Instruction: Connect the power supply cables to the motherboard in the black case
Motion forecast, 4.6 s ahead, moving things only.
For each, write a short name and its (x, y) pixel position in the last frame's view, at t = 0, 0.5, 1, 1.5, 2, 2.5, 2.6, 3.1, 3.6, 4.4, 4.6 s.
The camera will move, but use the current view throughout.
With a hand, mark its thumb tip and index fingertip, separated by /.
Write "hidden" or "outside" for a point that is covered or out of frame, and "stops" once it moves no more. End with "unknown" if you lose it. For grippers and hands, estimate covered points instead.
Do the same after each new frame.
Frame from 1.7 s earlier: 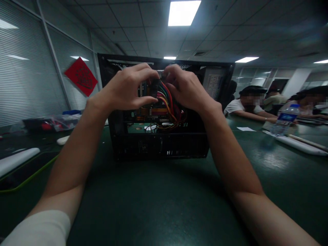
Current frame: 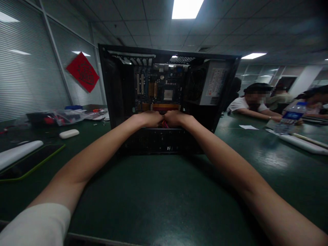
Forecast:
right hand: (166, 124)/(166, 121) (165, 126)/(162, 125) (159, 121)/(158, 121) (165, 110)/(166, 109) (167, 114)/(166, 112) (166, 122)/(167, 118) (166, 123)/(166, 120) (167, 120)/(163, 116) stops

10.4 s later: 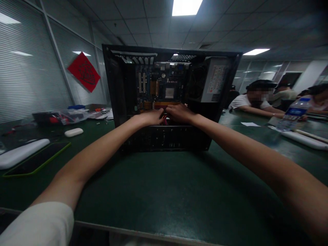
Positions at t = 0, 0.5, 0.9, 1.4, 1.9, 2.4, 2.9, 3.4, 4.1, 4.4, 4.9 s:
right hand: (167, 115)/(166, 113) (167, 115)/(168, 113) (170, 116)/(170, 114) (174, 114)/(174, 116) (175, 114)/(173, 116) (175, 115)/(174, 117) stops

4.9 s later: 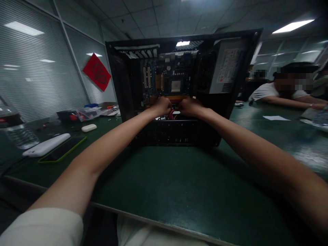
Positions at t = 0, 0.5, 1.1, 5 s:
black computer case: (175, 95) (175, 95) (175, 95) (258, 92)
left hand: (168, 109)/(171, 111) (168, 109)/(170, 112) (168, 109)/(171, 111) (245, 116)/(215, 120)

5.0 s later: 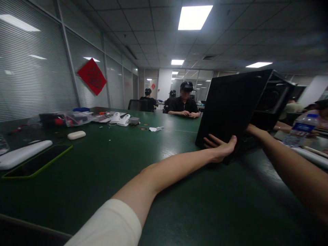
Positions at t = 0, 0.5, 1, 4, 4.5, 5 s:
black computer case: (245, 115) (248, 115) (247, 115) (164, 110) stops

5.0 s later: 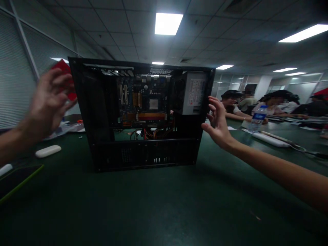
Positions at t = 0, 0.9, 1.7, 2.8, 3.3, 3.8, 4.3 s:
black computer case: (145, 116) (145, 119) (150, 118) (153, 115) stops
right hand: (198, 126)/(207, 101) (192, 133)/(193, 128) (194, 132)/(195, 120) (194, 130)/(197, 114) (166, 149)/(170, 137) (161, 149)/(169, 142) (174, 153)/(174, 148)

